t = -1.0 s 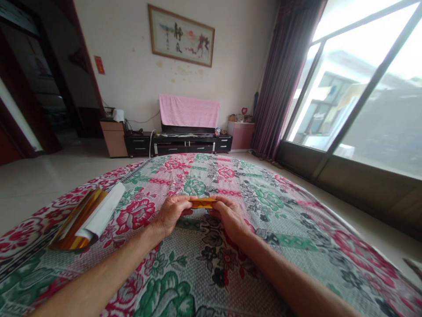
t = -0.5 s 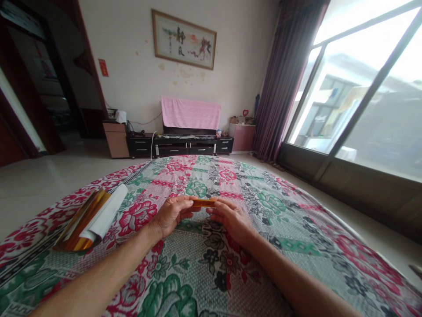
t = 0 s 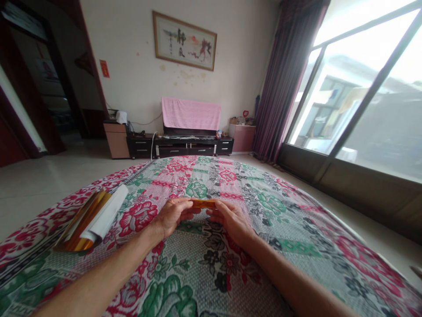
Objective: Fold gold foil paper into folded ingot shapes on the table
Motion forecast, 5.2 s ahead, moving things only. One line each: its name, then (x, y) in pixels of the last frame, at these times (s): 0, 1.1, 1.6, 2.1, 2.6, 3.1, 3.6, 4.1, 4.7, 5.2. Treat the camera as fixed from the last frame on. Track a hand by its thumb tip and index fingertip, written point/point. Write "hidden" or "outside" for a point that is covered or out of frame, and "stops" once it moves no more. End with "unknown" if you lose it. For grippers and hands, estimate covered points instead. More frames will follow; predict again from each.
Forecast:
left hand: (195, 203)/(199, 200) (196, 202)/(199, 202) (198, 206)/(200, 204) (199, 207)/(199, 206) (196, 199)/(199, 201) (193, 193)/(195, 199) (196, 196)/(200, 202) (200, 208)/(201, 199) stops
right hand: (216, 202)/(209, 201) (213, 205)/(207, 202) (212, 206)/(207, 203) (210, 209)/(205, 210) (213, 202)/(208, 203) (213, 207)/(218, 190) (213, 208)/(211, 203) (217, 206)/(214, 204) (216, 209)/(212, 202) (214, 209)/(211, 205)

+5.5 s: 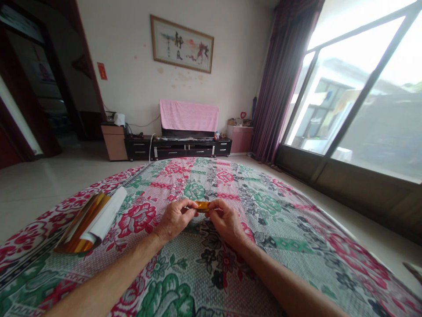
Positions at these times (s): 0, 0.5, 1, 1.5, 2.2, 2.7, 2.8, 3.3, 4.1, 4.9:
left hand: (196, 209)/(198, 208) (196, 210)/(200, 206) (194, 202)/(192, 191) (190, 207)/(196, 200) (192, 206)/(196, 194) (194, 209)/(197, 195) (193, 209)/(197, 195) (194, 203)/(196, 198) (196, 206)/(196, 205) (196, 210)/(195, 207)
right hand: (211, 211)/(208, 211) (210, 210)/(207, 211) (211, 207)/(208, 210) (210, 209)/(212, 197) (211, 210)/(211, 197) (216, 202)/(213, 200) (215, 203)/(213, 202) (212, 211)/(209, 205) (212, 206)/(208, 205) (210, 213)/(208, 210)

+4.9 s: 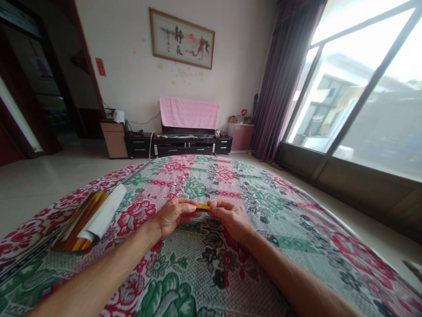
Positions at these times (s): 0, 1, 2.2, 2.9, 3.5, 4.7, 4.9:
left hand: (197, 208)/(196, 205) (197, 210)/(197, 206) (197, 208)/(197, 205) (197, 207)/(197, 204) (196, 208)/(197, 201) (195, 202)/(196, 188) (191, 193)/(191, 190)
right hand: (211, 211)/(209, 208) (212, 213)/(211, 208) (213, 209)/(211, 208) (211, 210)/(210, 207) (213, 210)/(214, 206) (216, 200)/(214, 200) (212, 205)/(208, 204)

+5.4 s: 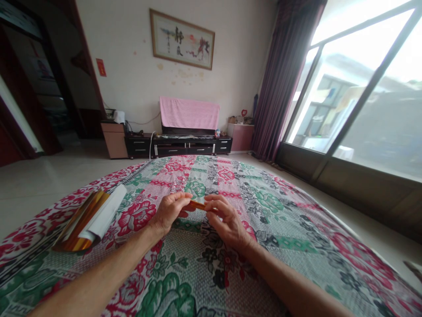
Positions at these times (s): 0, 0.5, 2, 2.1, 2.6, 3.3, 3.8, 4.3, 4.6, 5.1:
left hand: (192, 198)/(193, 195) (196, 201)/(199, 200) (195, 205)/(199, 200) (195, 205)/(198, 199) (194, 205)/(199, 202) (195, 203)/(198, 204) (196, 204)/(199, 201) (196, 206)/(200, 203) stops
right hand: (209, 212)/(205, 210) (211, 205)/(208, 204) (213, 204)/(206, 205) (213, 205)/(206, 205) (213, 206)/(206, 204) (212, 204)/(206, 203) (213, 206)/(207, 203) stops

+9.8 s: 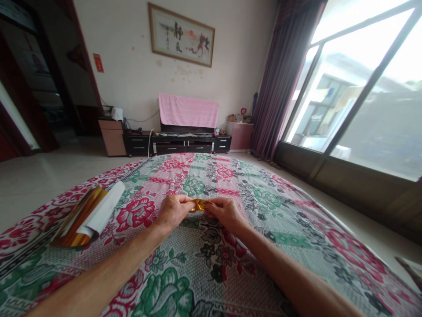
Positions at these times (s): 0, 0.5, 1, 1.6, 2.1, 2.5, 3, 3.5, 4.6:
right hand: (206, 205)/(201, 205) (208, 204)/(202, 204) (207, 203)/(201, 203) (210, 200)/(203, 200) (210, 200)/(204, 200) (211, 199)/(206, 199) (210, 200)/(206, 202) (210, 201)/(206, 202) (210, 198)/(205, 198)

